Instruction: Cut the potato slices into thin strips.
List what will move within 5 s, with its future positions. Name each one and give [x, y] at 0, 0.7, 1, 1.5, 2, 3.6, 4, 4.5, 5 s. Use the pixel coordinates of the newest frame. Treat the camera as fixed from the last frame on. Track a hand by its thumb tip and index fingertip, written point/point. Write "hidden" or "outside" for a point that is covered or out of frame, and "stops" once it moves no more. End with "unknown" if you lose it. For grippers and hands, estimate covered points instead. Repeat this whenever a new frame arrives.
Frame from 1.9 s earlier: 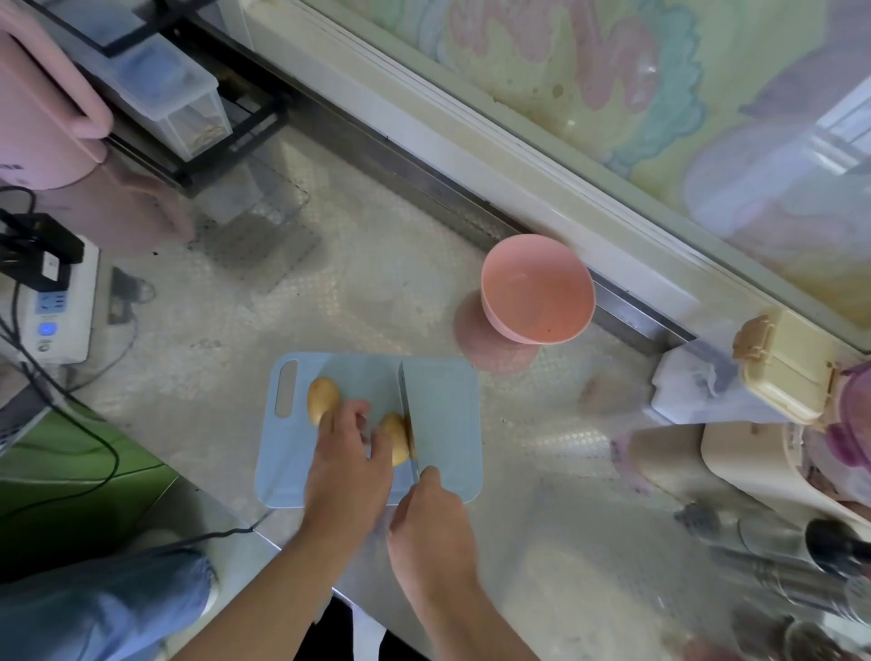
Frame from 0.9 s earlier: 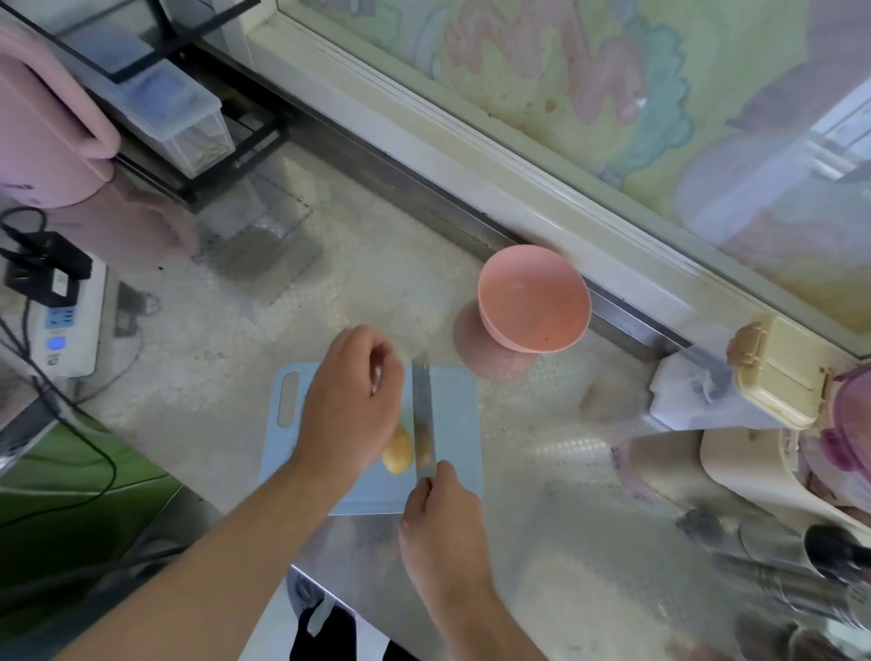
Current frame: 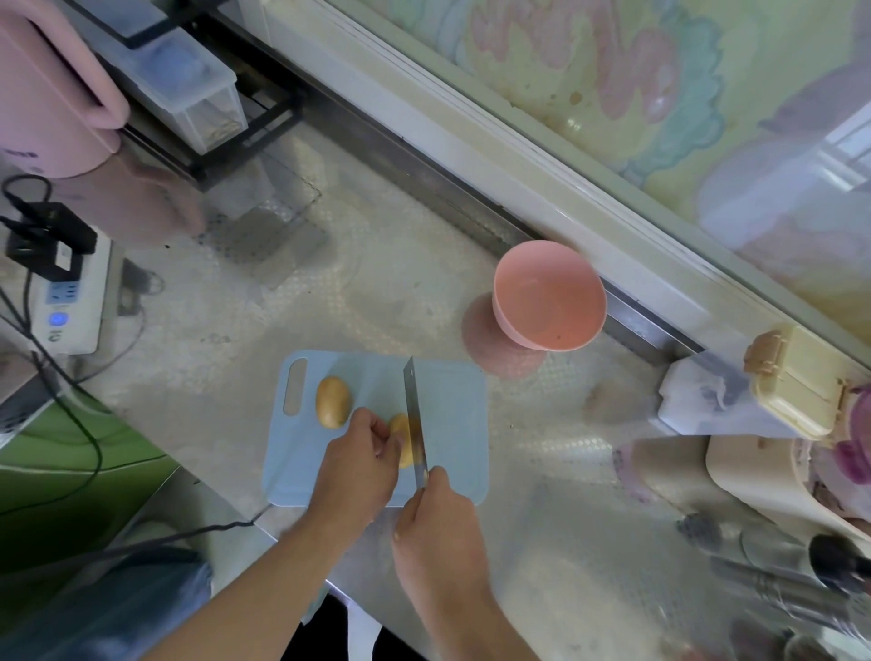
steel kitchen knife: [416, 433] [419, 438] [415, 435] [412, 439] [412, 438] [412, 362] [426, 425] [415, 433] [414, 432]
left hand: [396, 429]/[384, 440] [398, 435]/[388, 452] [398, 435]/[386, 448] [396, 435]/[389, 449] [395, 440]/[393, 450] [488, 404]/[459, 430] [385, 438]/[383, 437] [394, 425]/[383, 445] [395, 426]/[385, 446]
right hand: [423, 504]/[420, 504] [421, 508]/[422, 515] [422, 502]/[418, 506] [416, 509]/[414, 509] [411, 505]/[413, 505] [420, 493]/[412, 506] [433, 483]/[430, 503] [424, 494]/[419, 504] [421, 500]/[415, 503]

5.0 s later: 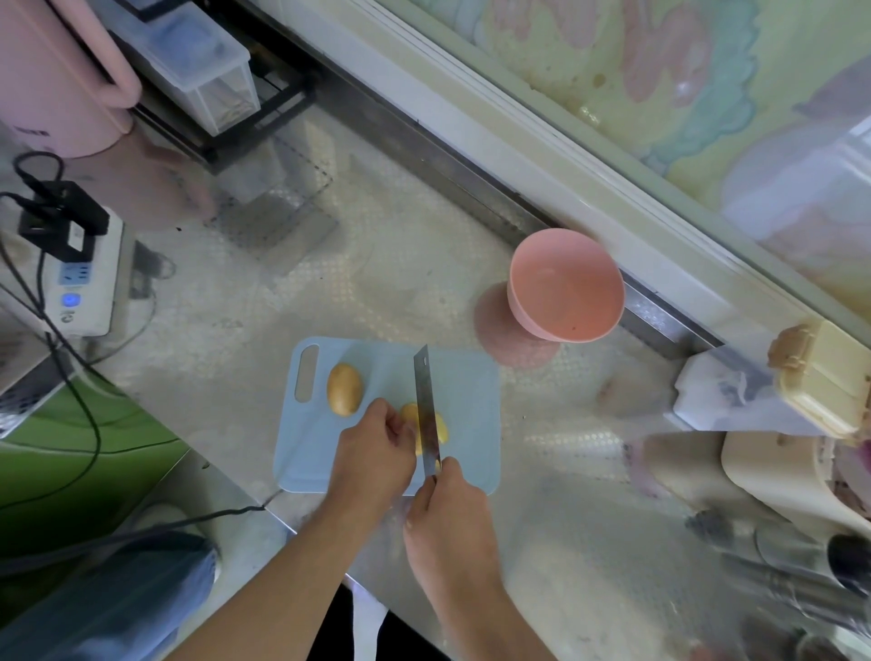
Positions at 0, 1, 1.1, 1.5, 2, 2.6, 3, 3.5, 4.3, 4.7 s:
steel kitchen knife: [427, 421] [430, 426] [430, 429] [432, 449] [425, 429] [431, 424] [435, 421] [441, 417] [425, 423] [426, 424]
left hand: [407, 414]/[398, 434] [405, 421]/[397, 435] [406, 422]/[398, 435] [404, 425]/[402, 438] [403, 423]/[404, 437] [477, 415]/[445, 435] [489, 419]/[434, 432] [400, 394]/[398, 401] [406, 424]/[399, 437] [404, 429]/[403, 438]
right hand: [434, 489]/[428, 492] [437, 495]/[432, 502] [433, 500]/[432, 506] [439, 513]/[433, 524] [427, 497]/[425, 495] [434, 493]/[426, 490] [441, 490]/[430, 483] [450, 475]/[446, 497] [435, 490]/[428, 496] [430, 492]/[427, 499]

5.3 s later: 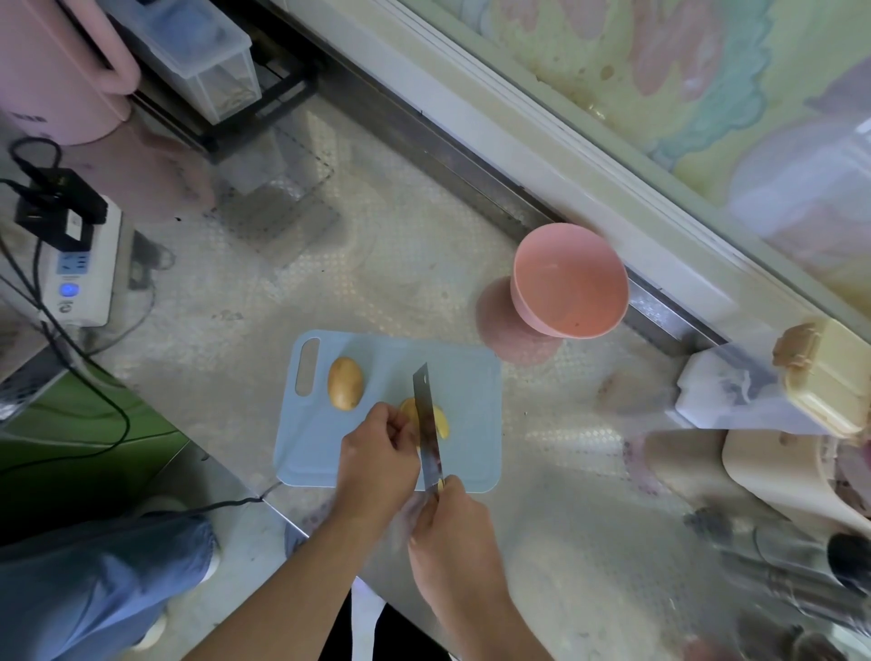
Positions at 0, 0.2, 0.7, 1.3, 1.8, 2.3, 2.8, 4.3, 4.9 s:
steel kitchen knife: [429, 439] [425, 429] [434, 420] [430, 419] [431, 440] [432, 461] [457, 415] [426, 424] [426, 419]
left hand: [405, 424]/[406, 433] [404, 425]/[405, 434] [405, 415]/[403, 433] [391, 403]/[398, 402] [470, 409]/[446, 421] [496, 375]/[486, 391] [421, 457]/[418, 385] [402, 423]/[402, 426] [402, 421]/[404, 426]
right hand: [427, 498]/[428, 511] [428, 493]/[430, 502] [437, 478]/[430, 496] [439, 481]/[437, 494] [436, 487]/[431, 467] [434, 478]/[431, 480] [459, 472]/[460, 497] [431, 484]/[428, 496] [436, 485]/[429, 494]

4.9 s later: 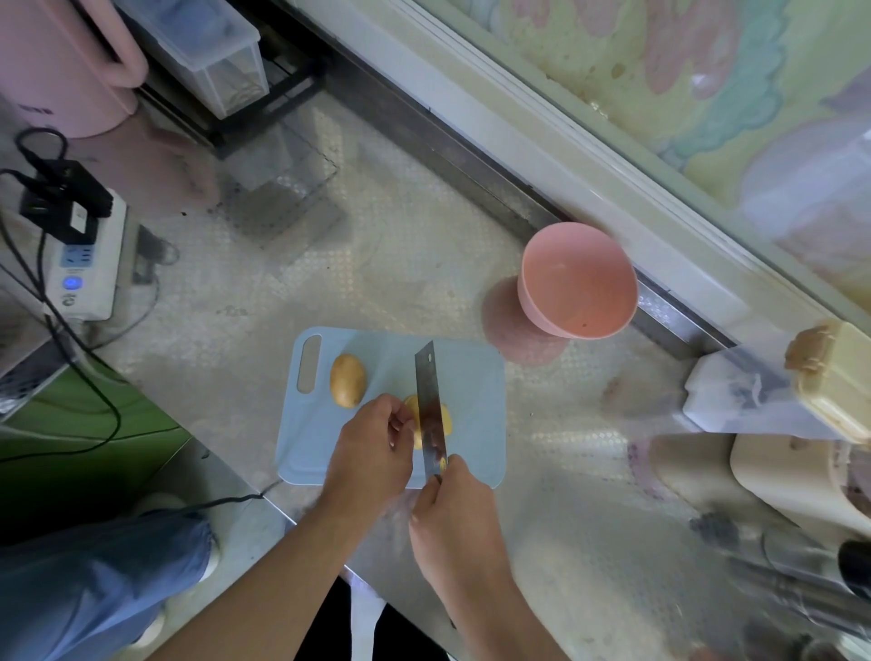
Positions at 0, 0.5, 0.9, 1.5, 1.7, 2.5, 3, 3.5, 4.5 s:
left hand: [407, 421]/[409, 426] [407, 420]/[410, 426] [406, 420]/[409, 426] [408, 418]/[406, 426] [407, 419]/[405, 428] [395, 415]/[396, 425] [396, 414]/[395, 424] [394, 417]/[395, 424] [459, 405]/[443, 418]
right hand: [441, 486]/[434, 495] [439, 484]/[434, 481] [428, 482]/[425, 480] [432, 485]/[423, 489] [446, 480]/[442, 498] [428, 480]/[425, 496] [426, 483]/[420, 493] [420, 495]/[414, 493] [409, 490]/[407, 493]

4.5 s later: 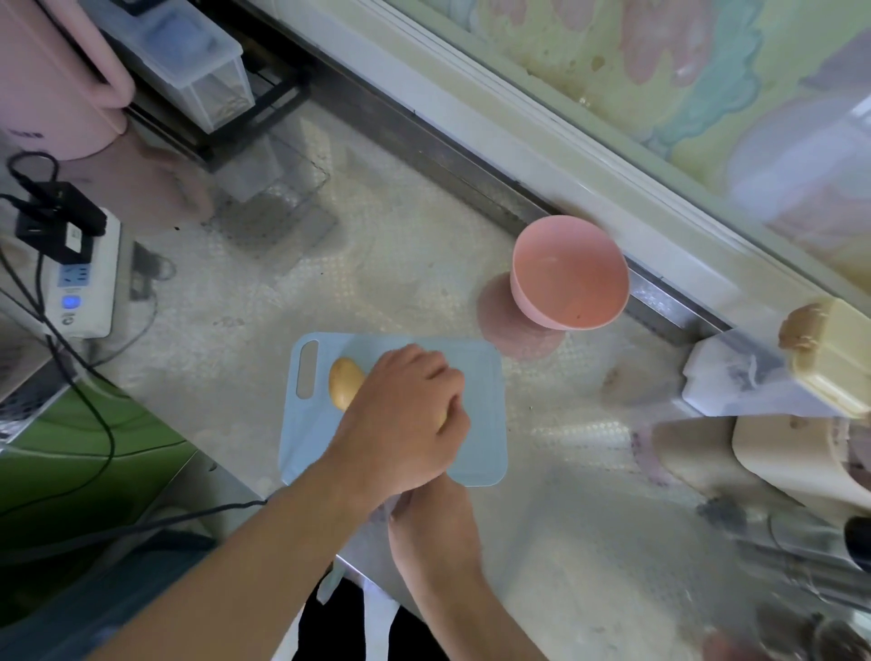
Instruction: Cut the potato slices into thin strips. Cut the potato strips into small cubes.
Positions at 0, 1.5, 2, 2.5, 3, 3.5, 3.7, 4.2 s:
steel kitchen knife: hidden [445, 409] [470, 418] [492, 422] [469, 426] [491, 424] [475, 422] [445, 409]
left hand: [455, 401]/[440, 415] [408, 413]/[405, 414] [434, 427]/[408, 410] [462, 428]/[414, 400] [427, 430]/[420, 396] [455, 428]/[422, 395] [429, 425]/[426, 397] [420, 428]/[414, 397]
right hand: [412, 489]/[410, 492] [453, 469]/[457, 492] [484, 470]/[479, 489] [499, 479]/[491, 497] [480, 483]/[476, 501] [493, 480]/[488, 498] [484, 477]/[482, 499] [463, 470]/[461, 471]

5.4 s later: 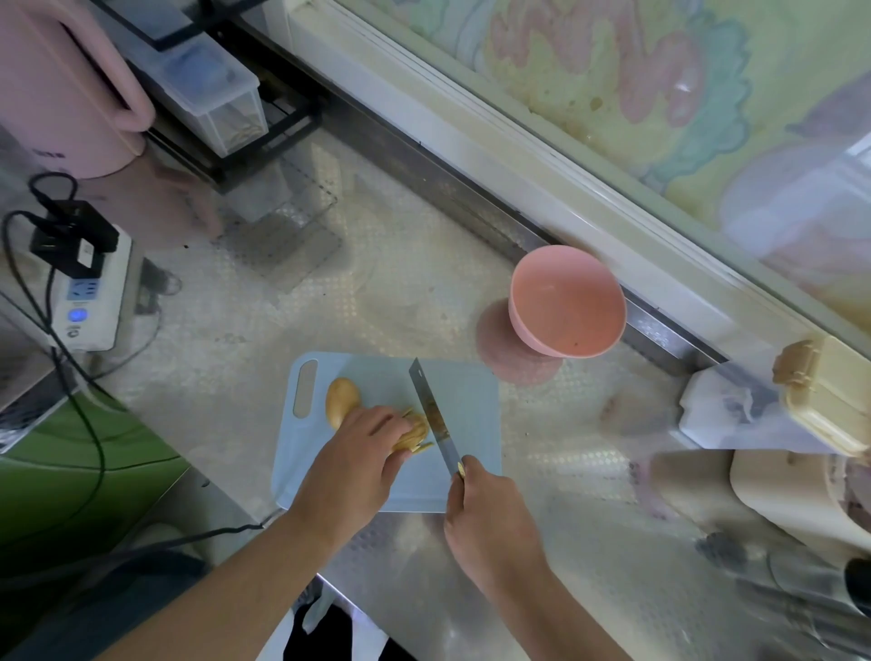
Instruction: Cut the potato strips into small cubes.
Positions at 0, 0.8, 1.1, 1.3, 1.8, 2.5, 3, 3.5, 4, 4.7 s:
steel kitchen knife: [438, 427] [444, 425] [434, 426] [431, 425] [436, 421] [423, 421] [431, 420] [424, 420] stops
right hand: [454, 483]/[459, 490] [462, 484]/[465, 500] [457, 483]/[455, 495] [460, 484]/[457, 494] [453, 478]/[450, 490] [450, 492]/[442, 487] [447, 482]/[441, 495] [445, 487]/[442, 496] [441, 491]/[436, 487] [447, 479]/[449, 503]

